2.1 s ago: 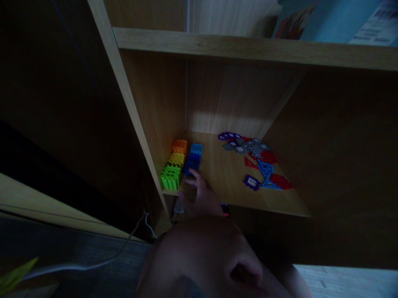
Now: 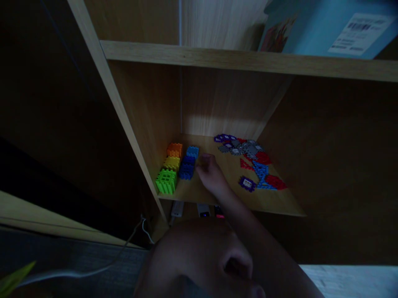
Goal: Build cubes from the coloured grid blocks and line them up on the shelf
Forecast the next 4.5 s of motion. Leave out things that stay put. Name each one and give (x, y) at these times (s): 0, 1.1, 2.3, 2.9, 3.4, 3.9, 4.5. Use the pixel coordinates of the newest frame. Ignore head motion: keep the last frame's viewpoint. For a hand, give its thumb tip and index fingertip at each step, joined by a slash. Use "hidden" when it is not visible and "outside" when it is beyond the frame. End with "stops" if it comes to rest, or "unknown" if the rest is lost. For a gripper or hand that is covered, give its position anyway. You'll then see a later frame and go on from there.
purple window tile: (247, 184) hidden (225, 169) stops
purple window tile: hidden hidden hidden (230, 136) (231, 172) stops
left hand: outside/(240, 289) (225, 190)/(230, 190) (226, 188)/(226, 175) (226, 187)/(226, 175) (221, 183)/(224, 177) (220, 181)/(222, 177) (218, 179)/(222, 173)
right hand: (197, 164)/(201, 156) (238, 182)/(232, 184) (215, 141)/(217, 136) (235, 135)/(232, 134) (234, 178)/(232, 175) (230, 178)/(235, 174) (235, 179)/(231, 176)

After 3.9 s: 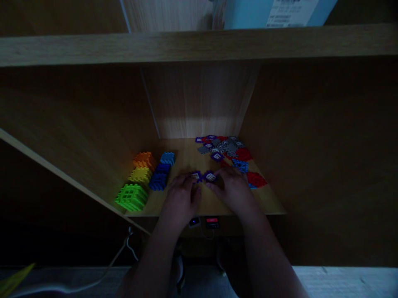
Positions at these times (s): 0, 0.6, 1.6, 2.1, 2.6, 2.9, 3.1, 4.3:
purple window tile: (210, 176) (208, 176) (213, 173) (204, 180) stops
right hand: (209, 183)/(214, 177) (214, 183)/(211, 180) (214, 178)/(217, 174) (208, 187)/(208, 180) (207, 188)/(207, 182) (207, 188)/(206, 181) (207, 188)/(206, 182) (210, 179)/(211, 169)

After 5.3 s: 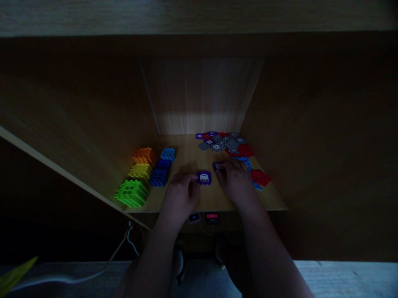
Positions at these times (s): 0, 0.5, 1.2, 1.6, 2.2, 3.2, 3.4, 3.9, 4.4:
purple window tile: (217, 166) (222, 168) (198, 182) (197, 184) (198, 181) (198, 179) (200, 175) (205, 174) (204, 176)
left hand: (194, 184)/(199, 180) (194, 184)/(199, 180) (197, 180)/(197, 184) (195, 178)/(195, 187) (191, 175)/(194, 184) (194, 177)/(194, 184) (193, 175)/(195, 181) (193, 181)/(194, 174) (196, 184)/(198, 178)
right hand: (218, 171)/(219, 170) (219, 172)/(218, 165) (202, 182)/(209, 179) (200, 195)/(199, 182) (202, 191)/(203, 182) (202, 190)/(205, 181) (204, 185)/(207, 175) (208, 181)/(210, 171) (208, 182)/(210, 173)

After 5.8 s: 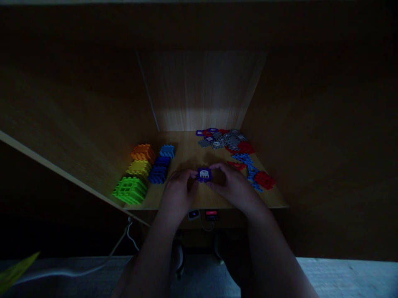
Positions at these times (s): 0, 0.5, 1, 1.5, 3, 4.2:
purple window tile: (209, 138) (209, 138) hidden hidden (200, 139) (199, 138)
grey grid tile: (203, 143) (203, 143) (203, 143) (199, 145) (180, 146) (180, 146)
right hand: (209, 182)/(209, 170) (208, 177)/(210, 168) (209, 141)/(208, 140) (203, 144)/(207, 143) (205, 142)/(203, 138) (207, 136)/(212, 133)

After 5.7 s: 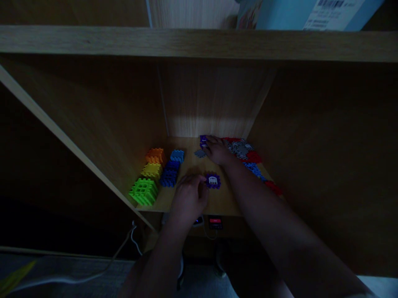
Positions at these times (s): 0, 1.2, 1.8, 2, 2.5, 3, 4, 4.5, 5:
purple window tile: (204, 146) (205, 151) (206, 153) (207, 154) (207, 156) (214, 160) stops
purple window tile: (203, 138) (205, 140) (204, 144) (204, 145) (204, 148) (203, 153) stops
purple window tile: hidden hidden hidden hidden hidden (213, 154) (215, 169) (215, 180) (209, 179)
left hand: (203, 186)/(208, 183) (202, 186)/(207, 182) (202, 186)/(207, 182) (202, 186)/(207, 182) (202, 186)/(207, 182) (202, 185)/(207, 182) (203, 178)/(200, 166) (203, 183)/(209, 179) (202, 183)/(206, 177)
right hand: (204, 148)/(204, 142) (207, 147)/(204, 141) (207, 150)/(203, 152) (206, 150)/(201, 143) (205, 153)/(201, 148) (209, 160)/(208, 151) (218, 172)/(217, 168) (220, 178)/(218, 180) (211, 187)/(213, 172)

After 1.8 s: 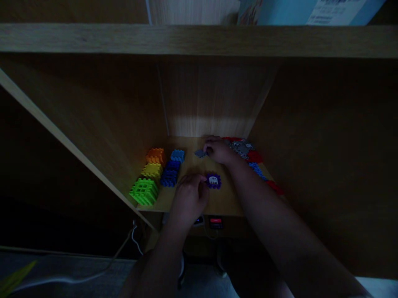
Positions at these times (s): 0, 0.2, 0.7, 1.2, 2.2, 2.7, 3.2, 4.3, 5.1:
purple window tile: (207, 152) (207, 153) (208, 155) (214, 160) stops
purple window tile: (205, 143) (204, 144) (204, 148) (204, 153) stops
purple window tile: hidden hidden hidden (213, 153) (215, 168) (215, 179) (209, 178) (212, 175) (208, 177)
left hand: (203, 186)/(208, 181) (203, 185)/(208, 182) (203, 185)/(208, 182) (202, 185)/(207, 181) (203, 177)/(200, 166) (203, 182)/(209, 178) (202, 182)/(206, 177) (199, 175)/(200, 170) (206, 177)/(197, 169)
right hand: (208, 150)/(203, 151) (206, 150)/(201, 143) (206, 152)/(202, 148) (210, 159)/(208, 150) (218, 172)/(217, 167) (221, 177)/(218, 180) (212, 187)/(213, 171) (214, 183)/(217, 175) (210, 188)/(211, 178)

